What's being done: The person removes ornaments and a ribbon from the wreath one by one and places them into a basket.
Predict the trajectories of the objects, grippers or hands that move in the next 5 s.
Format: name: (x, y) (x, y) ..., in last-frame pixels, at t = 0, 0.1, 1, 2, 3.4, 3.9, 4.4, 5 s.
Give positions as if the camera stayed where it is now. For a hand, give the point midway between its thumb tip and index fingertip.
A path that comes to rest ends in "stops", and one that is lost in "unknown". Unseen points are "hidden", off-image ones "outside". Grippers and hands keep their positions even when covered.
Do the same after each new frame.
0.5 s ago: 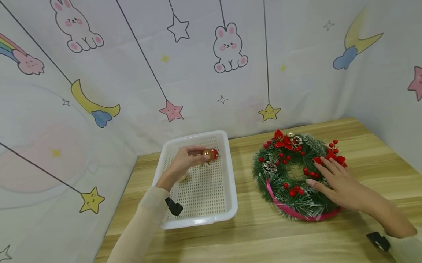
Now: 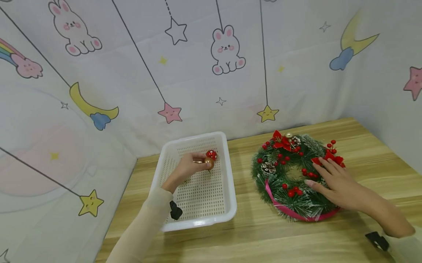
copper ball ornament: (209, 164) (209, 164) (204, 174) stops
small gold ball ornament: (289, 136) (289, 136) (289, 136) (289, 136) (288, 134) (290, 136) (292, 139) (300, 142)
left hand: (207, 161) (207, 163) (209, 146) (247, 131) (288, 133) (288, 142) (288, 139) (297, 142)

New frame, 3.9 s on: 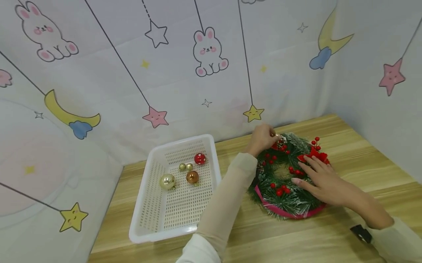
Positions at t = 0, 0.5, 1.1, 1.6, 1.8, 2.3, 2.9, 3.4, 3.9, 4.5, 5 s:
small gold ball ornament: (275, 134) (277, 137) (285, 139) (289, 141) (288, 140) (277, 143) (246, 147) (224, 157) (197, 166) (187, 173) (182, 179)
left hand: (273, 140) (274, 137) (282, 139) (285, 140) (284, 140) (273, 143) (243, 146) (220, 156) (195, 166) (183, 173) (180, 179)

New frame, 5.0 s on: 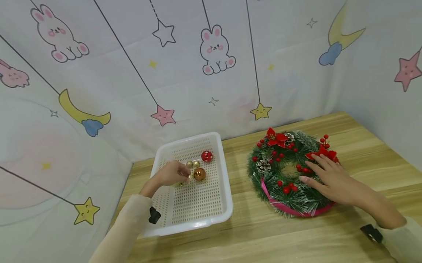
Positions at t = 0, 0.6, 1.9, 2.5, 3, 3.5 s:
left hand: (187, 177) (188, 182) (230, 188) (264, 209) (270, 206) (269, 201)

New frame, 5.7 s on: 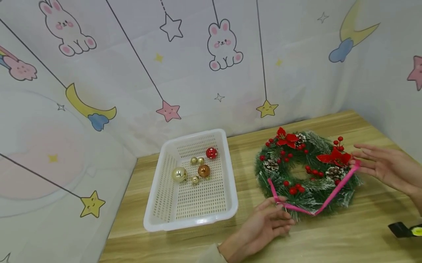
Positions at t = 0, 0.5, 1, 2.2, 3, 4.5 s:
pink ribbon: (325, 205) (331, 189) (333, 158) (282, 117) (253, 108) (196, 132)
left hand: (280, 200) (277, 196) (272, 196) (282, 126) (229, 116) (183, 113)

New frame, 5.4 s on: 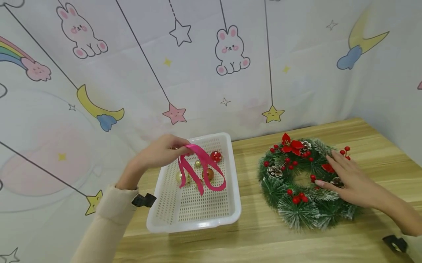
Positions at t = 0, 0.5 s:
pink ribbon: (201, 166) (202, 186)
left hand: (192, 151) (194, 171)

